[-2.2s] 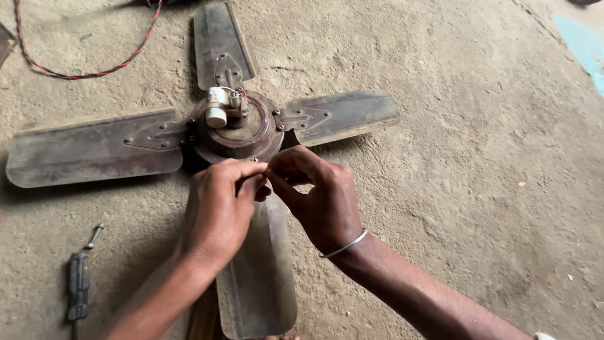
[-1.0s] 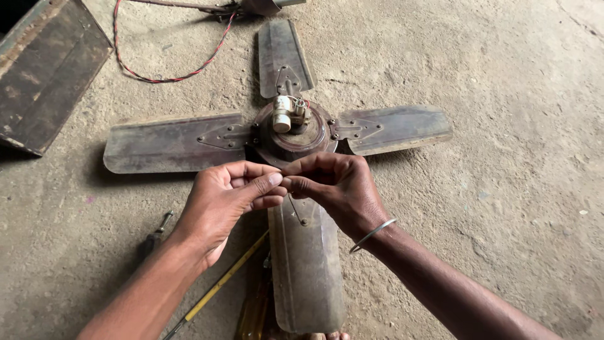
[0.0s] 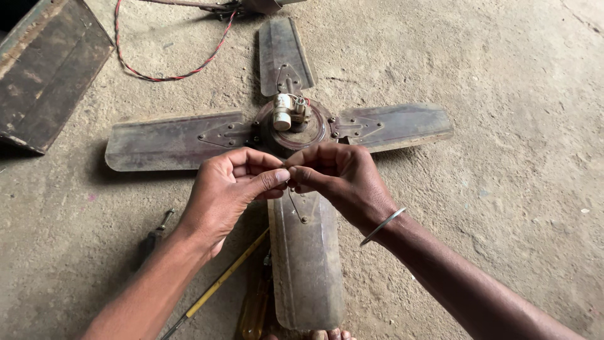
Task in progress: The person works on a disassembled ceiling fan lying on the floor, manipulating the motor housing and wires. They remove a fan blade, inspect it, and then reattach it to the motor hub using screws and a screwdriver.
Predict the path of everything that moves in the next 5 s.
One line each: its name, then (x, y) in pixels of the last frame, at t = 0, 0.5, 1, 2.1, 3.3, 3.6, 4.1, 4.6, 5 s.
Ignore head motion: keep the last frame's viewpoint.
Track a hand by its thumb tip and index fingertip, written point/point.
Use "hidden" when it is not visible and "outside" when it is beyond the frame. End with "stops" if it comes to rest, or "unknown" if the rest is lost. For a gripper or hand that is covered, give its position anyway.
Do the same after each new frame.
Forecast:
small metal screw: (287, 171) (284, 172) (273, 157) (292, 163) (292, 163) (287, 157) (286, 148) (283, 150) (289, 149)
left hand: (283, 175)/(282, 168) (276, 168)/(276, 166) (273, 151)/(273, 154) (289, 165)/(293, 167) (289, 173)/(275, 179) (285, 156)/(287, 161) (280, 149)/(282, 152) (277, 152)/(284, 153) (272, 162)/(274, 169)
right hand: (293, 172)/(290, 166) (286, 178)/(280, 165) (274, 167)/(276, 150) (296, 161)/(294, 150) (299, 162)/(299, 151) (295, 161)/(294, 153) (299, 156)/(292, 141) (293, 158)/(287, 149) (303, 152)/(296, 144)

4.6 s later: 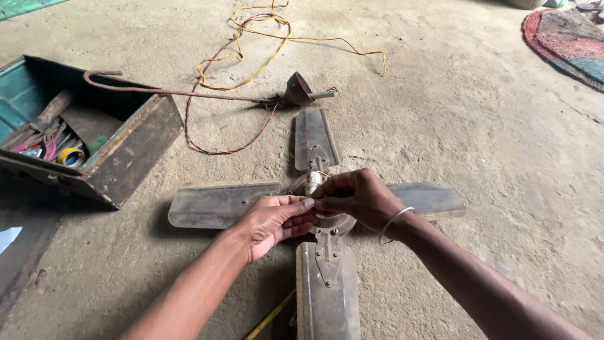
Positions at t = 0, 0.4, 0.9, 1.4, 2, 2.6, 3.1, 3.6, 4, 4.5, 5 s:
small metal screw: (314, 201) (318, 201) (316, 224) (317, 224) (314, 224) (314, 227) hidden hidden hidden hidden hidden
left hand: (309, 202)/(314, 205) (304, 212)/(304, 218) (317, 225)/(314, 240) (316, 230)/(313, 234) (317, 230)/(313, 234) (314, 232)/(312, 234) stops
right hand: (322, 208)/(317, 200) (330, 204)/(324, 198) (325, 221)/(323, 224) (328, 221)/(325, 223) (331, 220)/(325, 224) (329, 227)/(326, 217) (328, 229)/(323, 214) (318, 222)/(325, 217) (314, 218)/(325, 210) (321, 223)/(319, 209) (321, 222)/(319, 209)

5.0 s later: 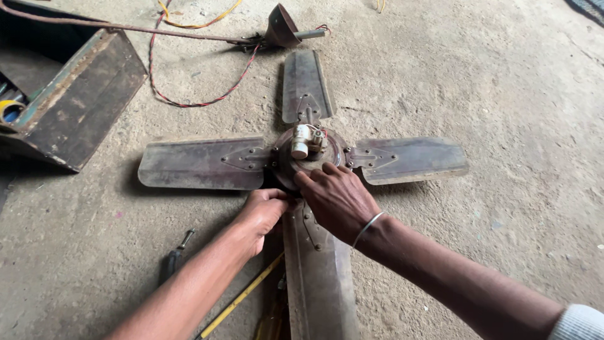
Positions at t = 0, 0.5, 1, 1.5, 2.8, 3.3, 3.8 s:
left hand: (296, 203)/(301, 201) (291, 201)/(297, 201) (296, 201)/(299, 201) (292, 204)/(298, 202) (298, 203)/(300, 205) (272, 199)/(282, 214) (286, 236)/(289, 219)
right hand: (309, 194)/(306, 179) (306, 197)/(306, 183) (309, 199)/(308, 181) (302, 199)/(309, 179) (307, 197)/(316, 191) stops

